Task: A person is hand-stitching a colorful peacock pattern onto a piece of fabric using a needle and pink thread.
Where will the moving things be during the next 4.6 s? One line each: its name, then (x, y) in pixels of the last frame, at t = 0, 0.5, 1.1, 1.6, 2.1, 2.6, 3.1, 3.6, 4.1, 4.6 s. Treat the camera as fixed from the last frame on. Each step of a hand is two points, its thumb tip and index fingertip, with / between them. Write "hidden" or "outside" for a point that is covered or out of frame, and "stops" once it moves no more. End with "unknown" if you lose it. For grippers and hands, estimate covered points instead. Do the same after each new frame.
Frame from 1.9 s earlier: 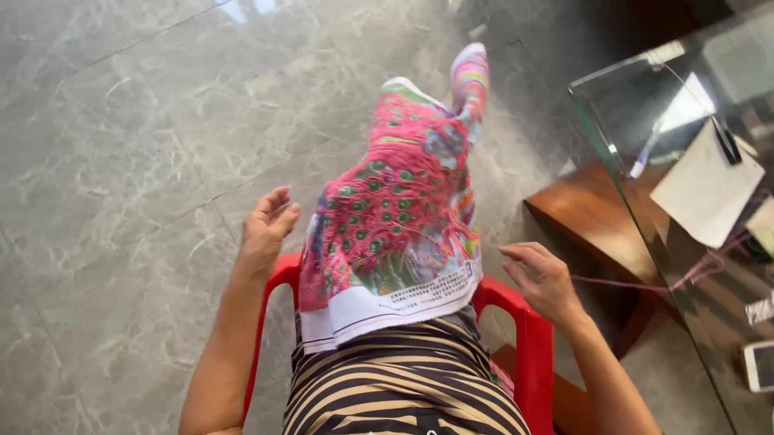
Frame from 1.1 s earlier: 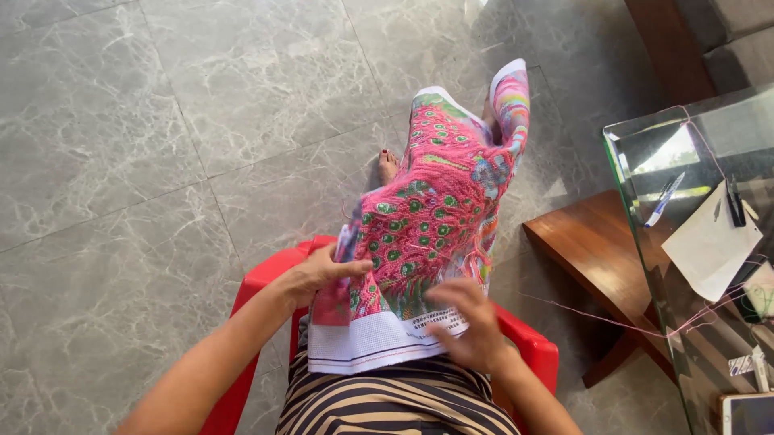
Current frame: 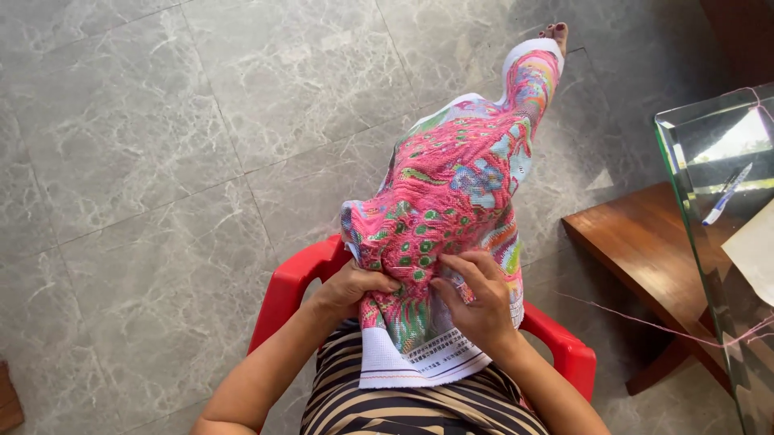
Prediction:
peacock embroidery fabric: (441, 230) (442, 227) (441, 227) (438, 228) (440, 226) (445, 223) (432, 228) (437, 213) (447, 209) (447, 209)
pink embroidery thread: (417, 267) (423, 269) (412, 279) (440, 248) (435, 249) hidden hidden hidden hidden (492, 276)
sewing needle: hidden hidden hidden hidden hidden hidden (536, 287) (552, 296) (646, 329) (585, 285)
left hand: (404, 286)/(411, 260) (403, 286)/(409, 259) (401, 287)/(410, 264) (406, 285)/(412, 252) (405, 283)/(406, 251) (390, 286)/(398, 248) (349, 268)/(307, 229) (458, 257)/(463, 255) (508, 247)/(509, 242) (562, 283)/(569, 284)
right hand: (433, 278)/(441, 257) (447, 276)/(443, 278) (443, 303)/(437, 303) (469, 229)/(463, 217) (404, 277)/(404, 266) (383, 284)/(377, 281) (541, 294)/(537, 278) (561, 298)/(557, 295) (647, 334)/(651, 333) (600, 308)/(598, 304)

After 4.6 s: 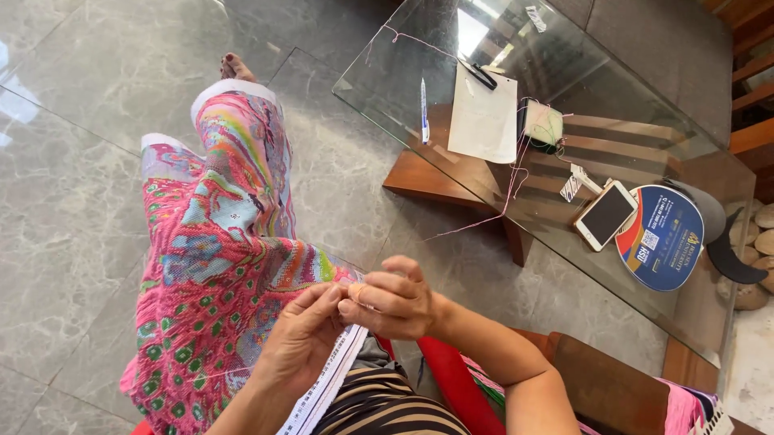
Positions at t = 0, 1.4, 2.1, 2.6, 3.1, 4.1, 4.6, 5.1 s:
sewing needle: (341, 288) (325, 315) (322, 339) (316, 345) (321, 342) (323, 345) (323, 345) (319, 350)
left hand: (335, 293)/(343, 287) (319, 321)/(322, 315) (317, 342)/(320, 334) (315, 347)/(316, 346) (323, 348)/(322, 345) (323, 350)/(322, 347) (323, 350)/(323, 346) (320, 353)/(320, 356)
right hand: (351, 306)/(344, 306) (409, 207)/(402, 214) (322, 345)/(314, 343) (320, 354)/(315, 351) (324, 350)/(331, 358) (324, 354)/(334, 364) stops

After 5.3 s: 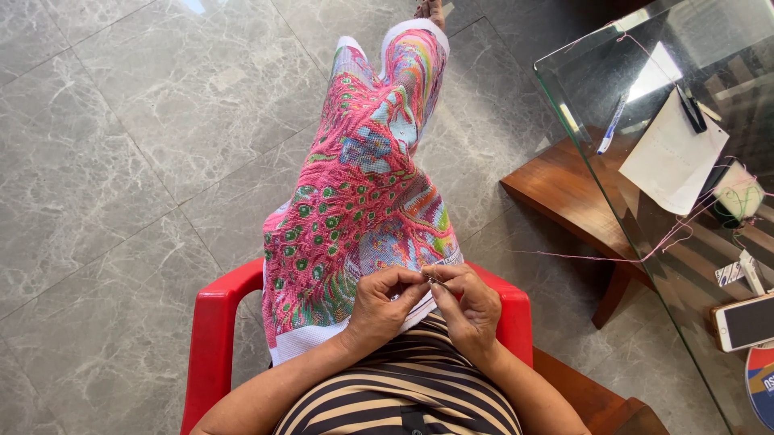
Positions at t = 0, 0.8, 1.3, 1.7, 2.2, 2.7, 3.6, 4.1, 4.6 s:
sewing needle: (428, 280) (426, 277) (425, 278) (425, 277) (427, 280) (426, 281) (427, 294) (392, 273) (301, 322)
small dark needle threader: (435, 280) (434, 278) (434, 279) (434, 280) (434, 281) (435, 282) (434, 294) (399, 273) (309, 321)
left hand: (427, 285)/(426, 284) (426, 282)/(422, 278) (426, 281)/(422, 279) (426, 281)/(421, 281) (428, 284)/(423, 282) (426, 288)/(423, 286) (431, 303)/(423, 300) (360, 255)/(383, 251) (208, 351)/(206, 339)
right hand: (436, 287)/(442, 297) (438, 288)/(445, 300) (437, 287)/(444, 300) (438, 287)/(446, 302) (438, 287)/(447, 303) (435, 288)/(439, 297) (436, 298)/(448, 312) (411, 275)/(423, 281) (319, 322)/(337, 323)

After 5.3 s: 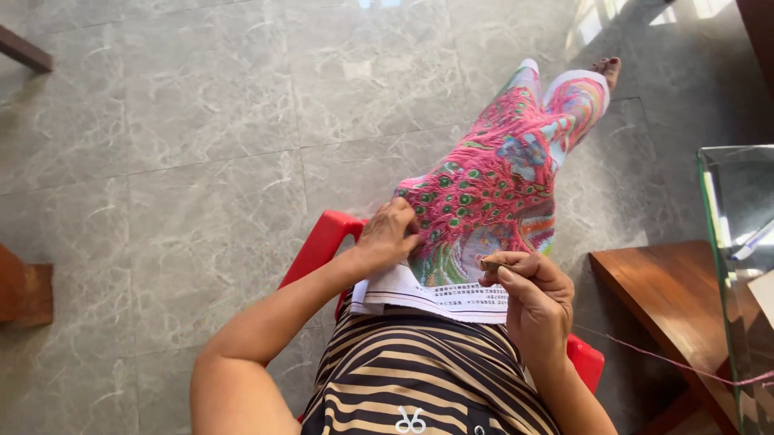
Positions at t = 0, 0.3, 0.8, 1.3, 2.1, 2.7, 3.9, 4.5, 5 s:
pink embroidery thread: (433, 221) (423, 222) (417, 247) (418, 246) (468, 234) (463, 233) (461, 236) stops
sewing needle: (480, 262) (469, 258) (377, 293) (378, 294) (493, 284) (484, 287) stops
small dark needle threader: (489, 266) (477, 260) (386, 293) (388, 294) (503, 290) (493, 294) (496, 293) (490, 291) (488, 287)
left hand: (423, 240)/(414, 235) (395, 238)/(390, 241) (363, 301)/(373, 303) (366, 299)/(368, 311) (498, 305)/(513, 253) (484, 290)/(503, 247) (492, 294)/(486, 278) (486, 293)/(486, 279) (484, 290)/(486, 278)
right hand: (505, 272)/(505, 285) (489, 266)/(498, 276) (393, 292)/(402, 301) (394, 301)/(406, 310) (503, 298)/(509, 315) (493, 300)/(495, 317) (500, 304)/(503, 322) (492, 299)/(489, 301) (494, 297)/(491, 304)

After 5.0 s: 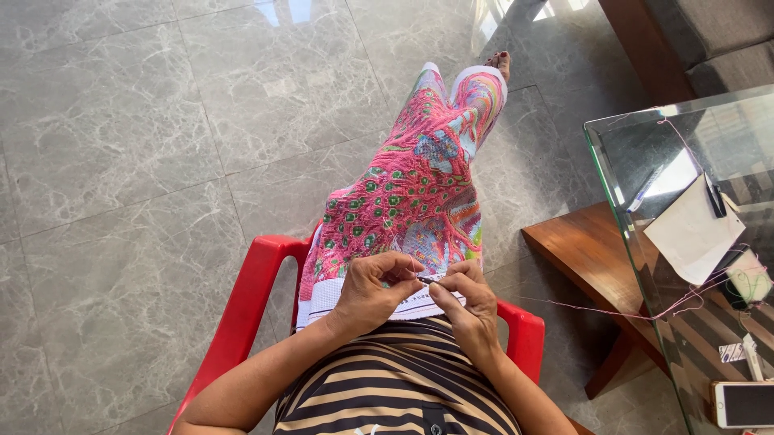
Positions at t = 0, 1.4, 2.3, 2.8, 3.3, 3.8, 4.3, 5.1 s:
pink embroidery thread: (394, 239) (395, 240) (400, 239) (398, 241) (398, 242) (399, 242) (404, 248) (415, 292)
left hand: (424, 283)/(423, 272) (422, 278)/(418, 273) (424, 278)/(425, 260) (425, 278)/(423, 270) (421, 271)/(419, 265) (418, 268)/(417, 263) (418, 265)/(418, 268) (412, 259)/(410, 260)
right hand: (434, 288)/(433, 295) (435, 290)/(436, 295) (428, 291)/(435, 292) (430, 283)/(433, 281) (425, 276)/(426, 273) (423, 274)/(423, 269) (420, 271)/(419, 270) (424, 279)/(424, 285)

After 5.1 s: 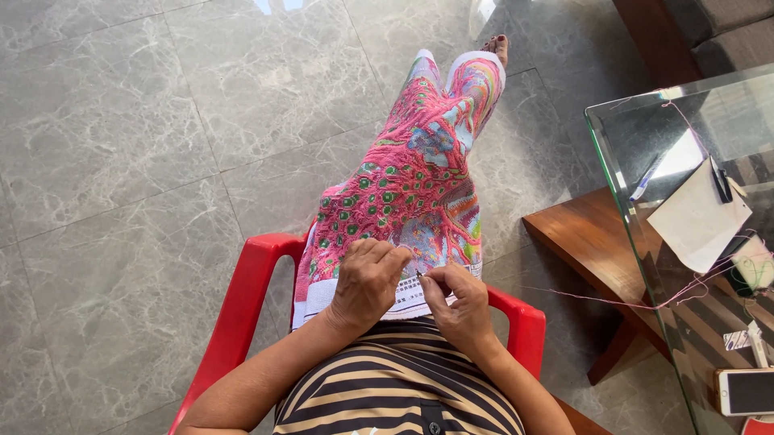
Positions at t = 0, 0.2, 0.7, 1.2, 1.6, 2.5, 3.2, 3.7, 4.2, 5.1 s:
peacock embroidery fabric: (404, 191) (404, 191) (404, 191) (404, 191) (404, 191) (404, 191) (404, 191) (404, 191) (405, 218) (398, 220)
pink embroidery thread: (412, 293) (415, 306) (424, 340) (393, 242) (380, 249) hidden (409, 230) (418, 253) (431, 227) (425, 224)
sewing needle: hidden hidden hidden hidden hidden hidden (445, 237) (467, 263) (485, 217) (466, 205)
small dark needle threader: (420, 275) (421, 285) (588, 277) (728, 270) (712, 262) (673, 240) stops
left hand: (408, 258)/(407, 259) (408, 258)/(408, 261) (384, 273)/(385, 271) (390, 282)/(391, 277) (370, 292)/(375, 289) (415, 238)/(416, 234) unknown
right hand: (421, 279)/(421, 285) (422, 287)/(422, 294) (457, 364)/(453, 373) (740, 276)/(734, 276) (691, 238)/(695, 239) (420, 243)/(423, 235) (465, 237)/(460, 232) (482, 267)/(474, 263) (505, 217)/(502, 213) (489, 206)/(486, 200)

